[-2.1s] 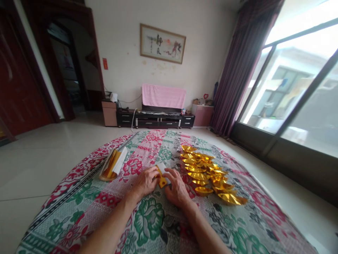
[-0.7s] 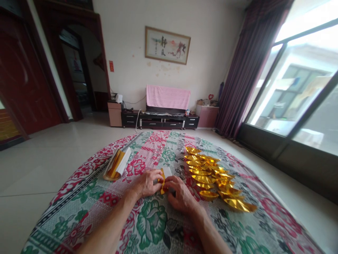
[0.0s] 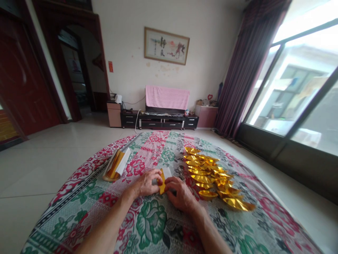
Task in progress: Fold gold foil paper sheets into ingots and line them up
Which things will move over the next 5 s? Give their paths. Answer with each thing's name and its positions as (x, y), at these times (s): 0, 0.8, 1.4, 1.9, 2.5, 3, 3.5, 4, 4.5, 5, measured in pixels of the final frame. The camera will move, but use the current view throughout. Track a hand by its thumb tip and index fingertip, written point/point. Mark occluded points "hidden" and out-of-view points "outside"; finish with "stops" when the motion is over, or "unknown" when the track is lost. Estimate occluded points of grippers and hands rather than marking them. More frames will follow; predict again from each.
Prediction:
left hand: (157, 187)/(162, 185) (157, 186)/(162, 185) (158, 185)/(162, 184) (158, 186)/(162, 183) (157, 182)/(165, 177) (160, 181)/(167, 181) (159, 183)/(166, 181) (160, 183)/(166, 183) (155, 182)/(165, 174) (161, 185)/(162, 185)
right hand: (170, 192)/(165, 193) (172, 187)/(168, 181) (166, 183)/(168, 176) (167, 183)/(168, 169) (168, 179)/(172, 170) (172, 177)/(170, 174) (173, 190)/(165, 187) (167, 195)/(164, 191) (168, 188)/(165, 189) (168, 193)/(166, 193)

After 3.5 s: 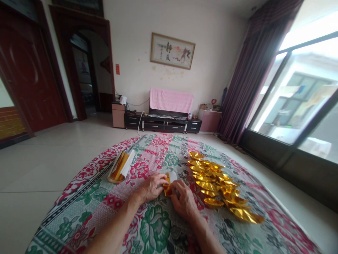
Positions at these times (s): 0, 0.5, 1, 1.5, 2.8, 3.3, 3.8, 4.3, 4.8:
left hand: (163, 187)/(170, 186) (163, 188)/(170, 188) (159, 186)/(169, 178) (165, 190)/(166, 190) (168, 192)/(165, 194) stops
right hand: (177, 196)/(169, 192) (172, 201)/(168, 196) (172, 193)/(169, 194) (172, 199)/(170, 199) (176, 200)/(171, 204) stops

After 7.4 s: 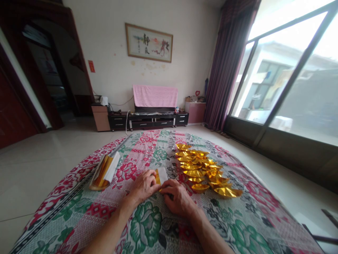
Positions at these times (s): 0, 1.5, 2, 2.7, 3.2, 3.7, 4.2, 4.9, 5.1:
left hand: (160, 185)/(155, 188) (154, 182)/(156, 184) (154, 178)/(158, 180) (154, 179)/(158, 180) (154, 179)/(158, 180) (154, 179)/(158, 180) (152, 180)/(155, 178) (155, 184)/(159, 184) (155, 184)/(158, 185)
right hand: (167, 196)/(159, 195) (162, 190)/(159, 193) (163, 192)/(154, 189) (162, 194)/(154, 190) (166, 195)/(157, 195) (166, 194)/(160, 197) (163, 192)/(157, 186) (168, 195)/(159, 184) (166, 191)/(159, 186)

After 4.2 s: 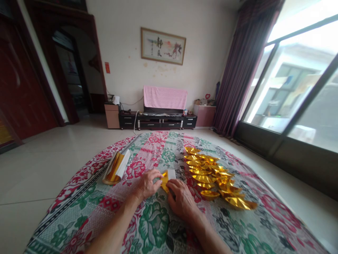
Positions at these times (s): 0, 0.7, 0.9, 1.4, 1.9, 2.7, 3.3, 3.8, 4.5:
left hand: (160, 180)/(163, 179) (164, 185)/(167, 186) (163, 186)/(166, 186) (163, 184)/(166, 184) (162, 180)/(165, 182) stops
right hand: (171, 194)/(165, 187) (176, 198)/(168, 186) (175, 194)/(168, 188) (175, 200)/(165, 190) (171, 191)/(166, 186) (171, 188)/(164, 184) (170, 183)/(169, 187) stops

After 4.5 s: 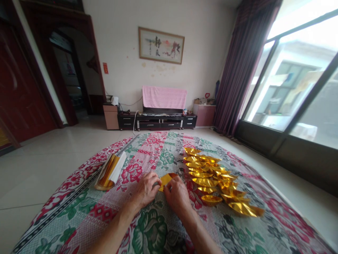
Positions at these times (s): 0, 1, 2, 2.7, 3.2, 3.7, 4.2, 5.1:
right hand: (169, 186)/(168, 191) (168, 186)/(166, 190) (164, 187)/(166, 188) (167, 186)/(166, 189) (169, 187)/(167, 191) (175, 189)/(170, 188) (169, 190)/(167, 192) (177, 188)/(172, 181)

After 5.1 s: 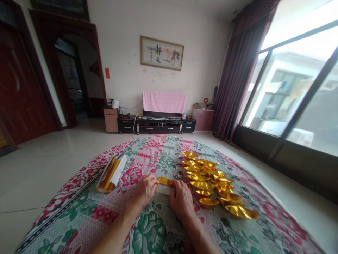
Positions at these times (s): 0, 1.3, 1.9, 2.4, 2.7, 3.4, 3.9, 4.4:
left hand: (157, 183)/(159, 186) (164, 193)/(167, 187) (162, 187)/(165, 190) (165, 188)/(165, 191) (165, 186)/(164, 191) (165, 185)/(163, 189) stops
right hand: (176, 191)/(172, 184) (171, 190)/(166, 191) (174, 191)/(168, 190) stops

